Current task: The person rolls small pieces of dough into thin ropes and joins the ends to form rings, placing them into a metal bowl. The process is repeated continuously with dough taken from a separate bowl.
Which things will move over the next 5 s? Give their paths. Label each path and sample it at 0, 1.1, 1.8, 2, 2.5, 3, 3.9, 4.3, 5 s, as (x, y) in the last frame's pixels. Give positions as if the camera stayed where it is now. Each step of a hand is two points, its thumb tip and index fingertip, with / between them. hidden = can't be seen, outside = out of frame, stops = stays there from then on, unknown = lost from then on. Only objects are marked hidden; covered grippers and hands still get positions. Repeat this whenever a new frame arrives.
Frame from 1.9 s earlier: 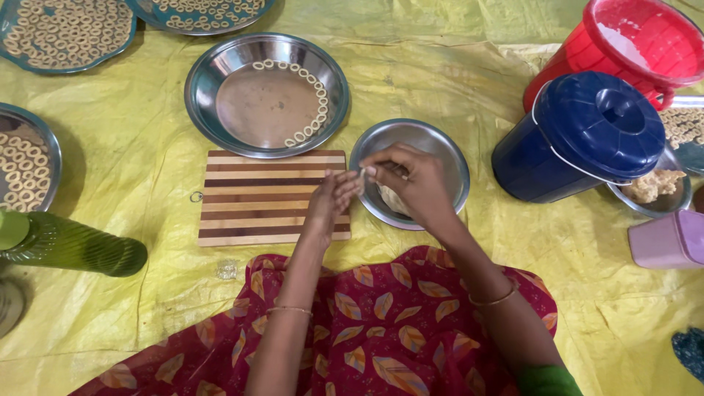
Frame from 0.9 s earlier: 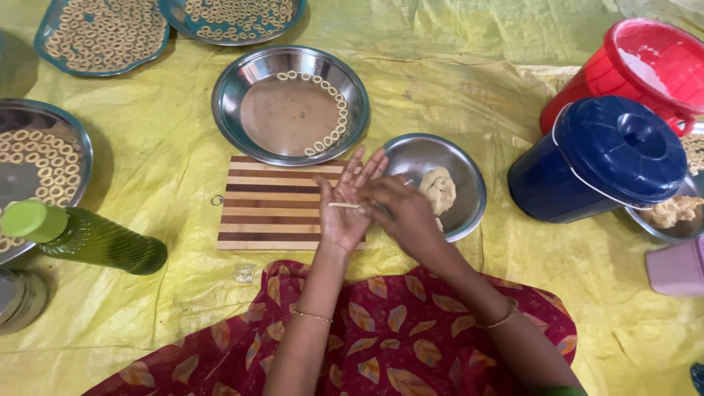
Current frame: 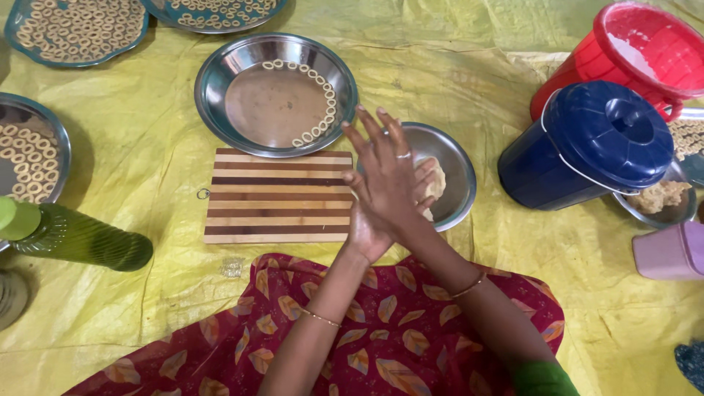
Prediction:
small dough rope shaped into a ring: hidden (364, 210) (358, 192) (357, 187) (353, 173) (357, 167) (379, 167) (376, 166) (382, 169)
left hand: (355, 172)/(403, 155) (344, 177)/(394, 161) (350, 181)/(382, 165) (342, 183)/(384, 165) (297, 157)/(349, 121) (305, 150)/(357, 129) (369, 170)/(369, 165) (376, 173)/(375, 165) (378, 177)/(377, 168)
right hand: (342, 174)/(345, 128) (352, 161)/(344, 125) (338, 186)/(338, 155) (322, 210)/(327, 178) (398, 153)/(381, 157) (393, 171)/(391, 165) (402, 177)/(397, 168) (390, 177)/(389, 168) (395, 175)/(390, 168)

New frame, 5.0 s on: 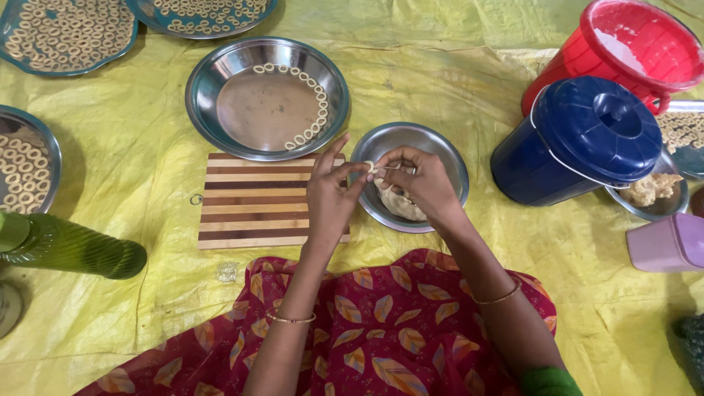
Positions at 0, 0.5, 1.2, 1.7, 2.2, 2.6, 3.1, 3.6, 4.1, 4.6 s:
small dough rope shaped into a ring: (372, 168) (372, 170) (360, 165) (357, 175) (360, 173) (361, 180) (358, 180) (361, 178) stops
left hand: (369, 177)/(367, 168) (366, 179)/(363, 170) (360, 170)/(363, 164) (353, 174)/(360, 169) (356, 181)/(351, 157) (353, 188)/(357, 167) (348, 179)/(352, 165) (354, 185)/(354, 164) stops
right hand: (384, 174)/(379, 167) (382, 172)/(382, 164) (399, 194)/(401, 194) (374, 168)/(363, 164) (371, 173)/(367, 163) stops

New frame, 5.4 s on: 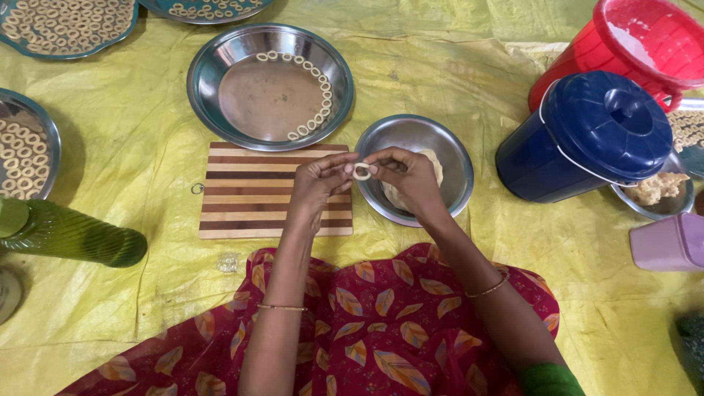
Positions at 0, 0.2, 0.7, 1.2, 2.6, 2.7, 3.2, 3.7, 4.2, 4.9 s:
small dough rope shaped into a ring: (362, 171) (363, 170) (363, 170) (332, 150) (354, 82) (356, 81) (360, 80) (363, 85) stops
wide shallow steel bowl: (271, 88) (271, 88) (271, 88) (271, 88) (271, 88) (271, 88) (271, 88) (271, 88) (271, 104) (301, 89)
left hand: (353, 169)/(354, 154) (352, 169)/(352, 154) (357, 173)/(358, 164) (313, 178)/(311, 172) (261, 147)/(270, 143) (259, 147)/(271, 141) (263, 148)/(275, 147) (247, 150)/(255, 136) (206, 153)/(205, 139) (395, 210)/(391, 202)
right hand: (371, 170)/(368, 161) (372, 169)/(369, 161) (374, 168)/(369, 159) (395, 181)/(387, 165) (366, 202)/(361, 196) (365, 203)/(361, 196) (363, 204)/(358, 198) (363, 205)/(358, 198) (365, 201)/(360, 195) (407, 179)/(407, 176)

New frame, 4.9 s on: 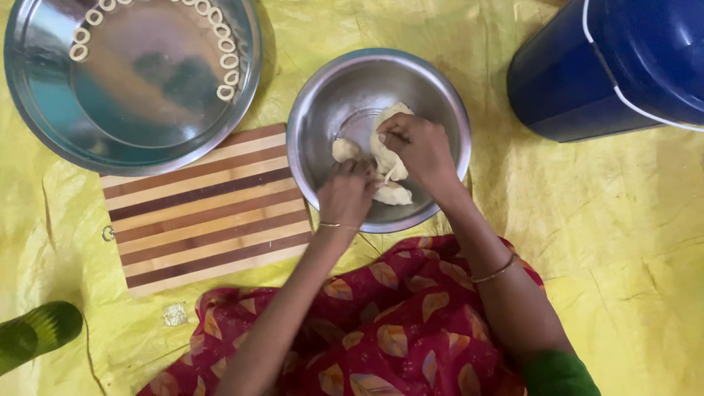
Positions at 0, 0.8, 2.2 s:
left hand: (376, 182)/(369, 171) (356, 166)/(360, 154) (370, 189)/(361, 151)
right hand: (383, 138)/(384, 130) (377, 148)/(375, 135) (372, 168)/(364, 156)

